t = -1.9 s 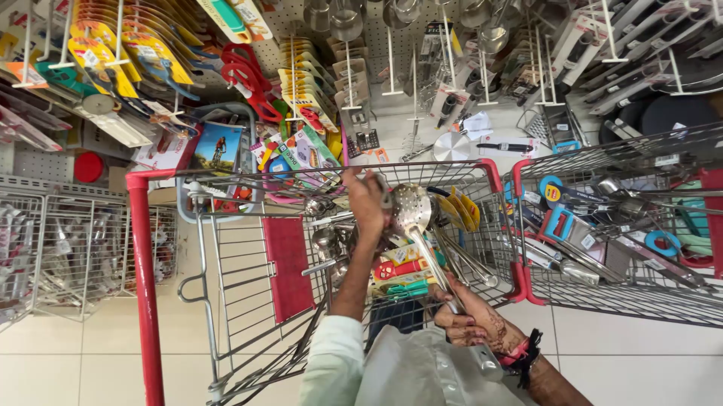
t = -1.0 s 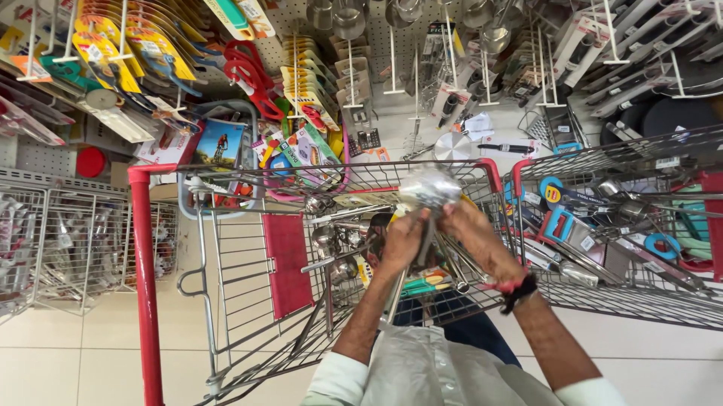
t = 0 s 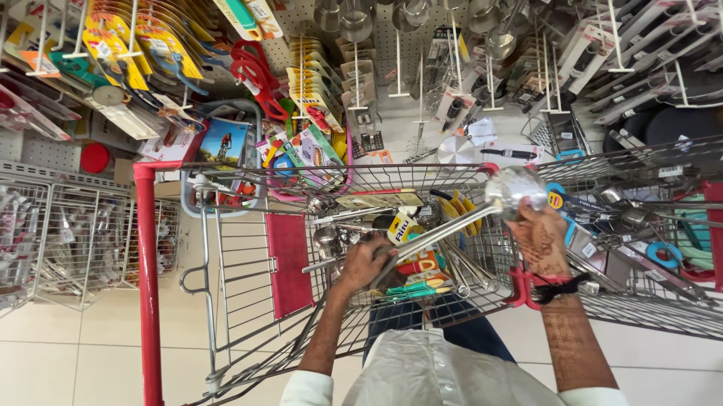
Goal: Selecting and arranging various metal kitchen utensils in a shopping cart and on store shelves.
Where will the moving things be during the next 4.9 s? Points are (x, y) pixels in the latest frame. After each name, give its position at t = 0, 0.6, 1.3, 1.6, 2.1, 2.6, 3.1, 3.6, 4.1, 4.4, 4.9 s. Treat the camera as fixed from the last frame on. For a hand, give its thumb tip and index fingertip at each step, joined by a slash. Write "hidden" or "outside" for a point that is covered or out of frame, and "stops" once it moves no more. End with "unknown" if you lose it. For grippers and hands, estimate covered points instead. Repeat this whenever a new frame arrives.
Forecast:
perforated steel skimmer: (465, 221) (456, 257) (392, 187) (369, 129) outside outside outside outside outside outside outside
dark red patterned cloth: (367, 262) (416, 270) (369, 267) stops
left hand: (389, 253)/(391, 247) (439, 262)/(442, 225) (406, 214)/(400, 207) (374, 182)/(361, 161) (253, 4)/outside outside outside outside outside outside outside
right hand: (523, 201)/(525, 192) (468, 249)/(455, 244) (416, 233)/(413, 218) (388, 172)/(385, 157) outside outside outside outside outside outside outside

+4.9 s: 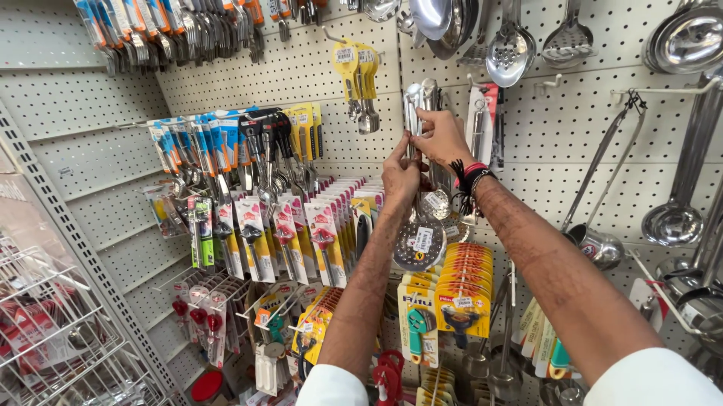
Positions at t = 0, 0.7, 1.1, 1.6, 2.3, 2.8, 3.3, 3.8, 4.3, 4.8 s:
perforated steel skimmer: (416, 186) (427, 166) (434, 145) hidden hidden hidden hidden hidden hidden hidden
left hand: (418, 158)/(405, 131) (425, 149)/(415, 116) (431, 185)/(430, 149) (471, 392)/(467, 360) outside outside outside outside outside outside
right hand: (414, 137)/(419, 106) (433, 146)/(426, 117) (443, 185)/(429, 162) (536, 366)/(517, 336) outside outside outside outside outside outside

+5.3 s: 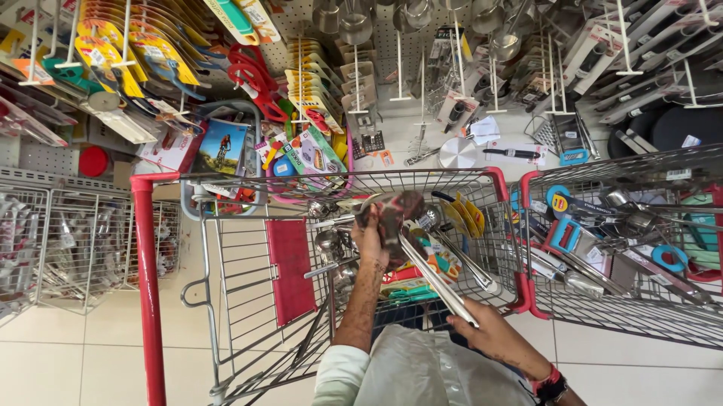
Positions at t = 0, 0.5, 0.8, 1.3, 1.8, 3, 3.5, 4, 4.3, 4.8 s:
perforated steel skimmer: (416, 255) (414, 250) (415, 235) (427, 234) (434, 239) (441, 255) (425, 210) (396, 229) (390, 214) (327, 100)
dark red patterned cloth: (393, 221) (400, 227) (417, 239) (408, 253) (419, 248) (375, 231) (399, 261) (413, 255) (375, 251) (375, 251)
left hand: (373, 209)/(373, 206) (382, 212)/(398, 218) (414, 226)/(418, 224) (426, 242)/(422, 226) (438, 251)/(432, 224) (345, 205)/(350, 208) (428, 243)/(422, 246) (394, 207)/(398, 194) (390, 193)/(392, 187) (344, 97)/(347, 95)
right hand: (449, 321)/(456, 320) (443, 312)/(439, 290) (437, 298)/(437, 278) (470, 234)/(490, 202) (453, 229)/(453, 220) (496, 249)/(498, 246) (452, 254)/(455, 248) (422, 273)/(428, 260) (423, 207)/(418, 191) (352, 86)/(350, 68)

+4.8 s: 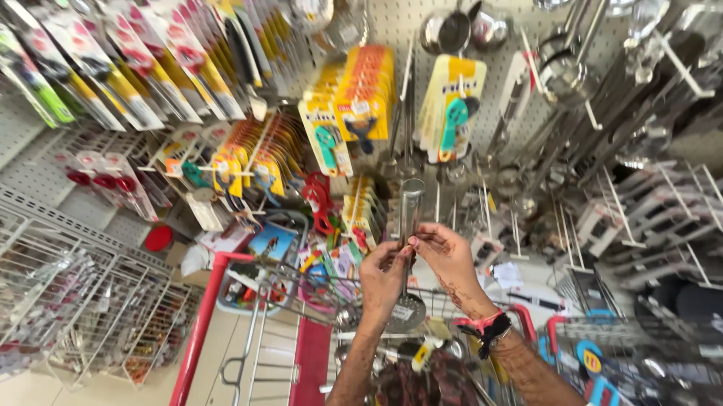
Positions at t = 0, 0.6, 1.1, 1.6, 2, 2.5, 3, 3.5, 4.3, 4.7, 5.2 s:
perforated steel skimmer: (407, 259) (335, 120) outside outside outside outside outside outside hidden hidden hidden
dark red patterned cloth: (416, 381) (416, 381) (416, 381) (416, 381) (416, 381) (416, 381) (416, 381) (416, 381) (416, 381) outside (445, 404)
left hand: (407, 249)/(408, 247) (340, 104)/(312, 65) outside outside outside outside outside (308, 88)/(306, 52) (434, 331)/(436, 335) (452, 402)/outside outside/(431, 395)
right hand: (415, 243)/(414, 230) (339, 87)/(339, 76) outside outside outside outside outside (366, 92)/(344, 50) (477, 355)/(459, 336) outside outside

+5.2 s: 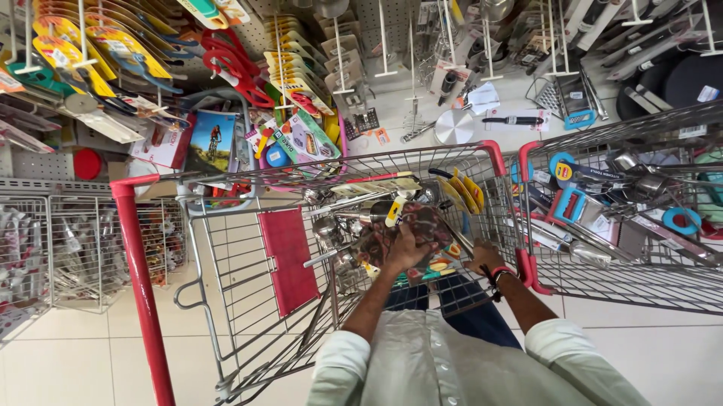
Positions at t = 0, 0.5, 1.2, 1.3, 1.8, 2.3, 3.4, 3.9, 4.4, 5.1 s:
perforated steel skimmer: (458, 235) (459, 231) (430, 239) (427, 242) (420, 238) (428, 247) (403, 213) (426, 215) (425, 215) (447, 241)
dark red patterned cloth: (407, 235) (412, 225) (389, 191) (387, 201) (372, 183) (387, 194) (418, 215) (438, 211) (438, 199) (354, 240)
left hand: (435, 245)/(407, 223) (405, 231)/(397, 224) (399, 201)/(385, 181) (381, 194)/(373, 184) (389, 192)/(370, 178) (404, 192)/(397, 186) (408, 193)/(411, 194) (448, 219)/(427, 217) (454, 214)/(436, 185) (384, 261)/(386, 232)
right hand: (462, 265)/(477, 241) (463, 240)/(468, 237) (471, 285)/(469, 272) (470, 289)/(467, 271) (463, 285)/(457, 271) (468, 291)/(462, 273) (440, 271)/(433, 270) (448, 186)/(471, 153) (471, 189)/(471, 182) (485, 220)/(477, 209)

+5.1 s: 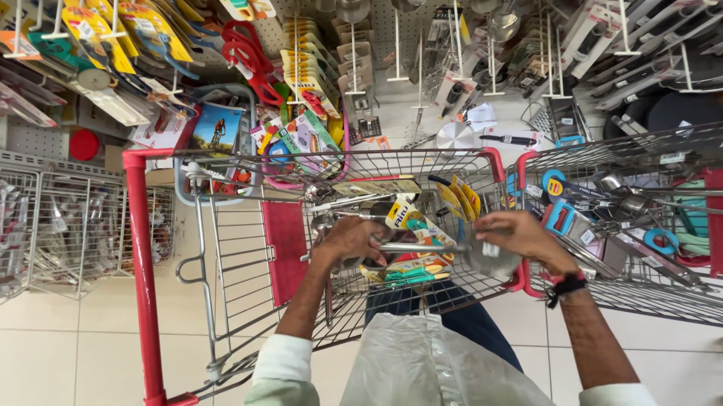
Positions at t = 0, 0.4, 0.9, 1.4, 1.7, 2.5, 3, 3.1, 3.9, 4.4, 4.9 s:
perforated steel skimmer: (446, 248) (466, 250) (462, 226) (421, 218) (399, 193) outside outside outside outside outside outside
dark red patterned cloth: (356, 240) (387, 235) (374, 229) (342, 240) (342, 240) hidden hidden hidden hidden hidden hidden
left hand: (381, 264)/(385, 236) (406, 259)/(405, 229) (409, 240)/(397, 208) (419, 212)/(420, 210) (396, 185)/(396, 183) outside outside outside outside outside outside
right hand: (483, 232)/(476, 220) (450, 249)/(446, 245) (459, 228)/(456, 228) (424, 221)/(424, 213) (402, 195)/(402, 186) outside outside outside outside outside outside

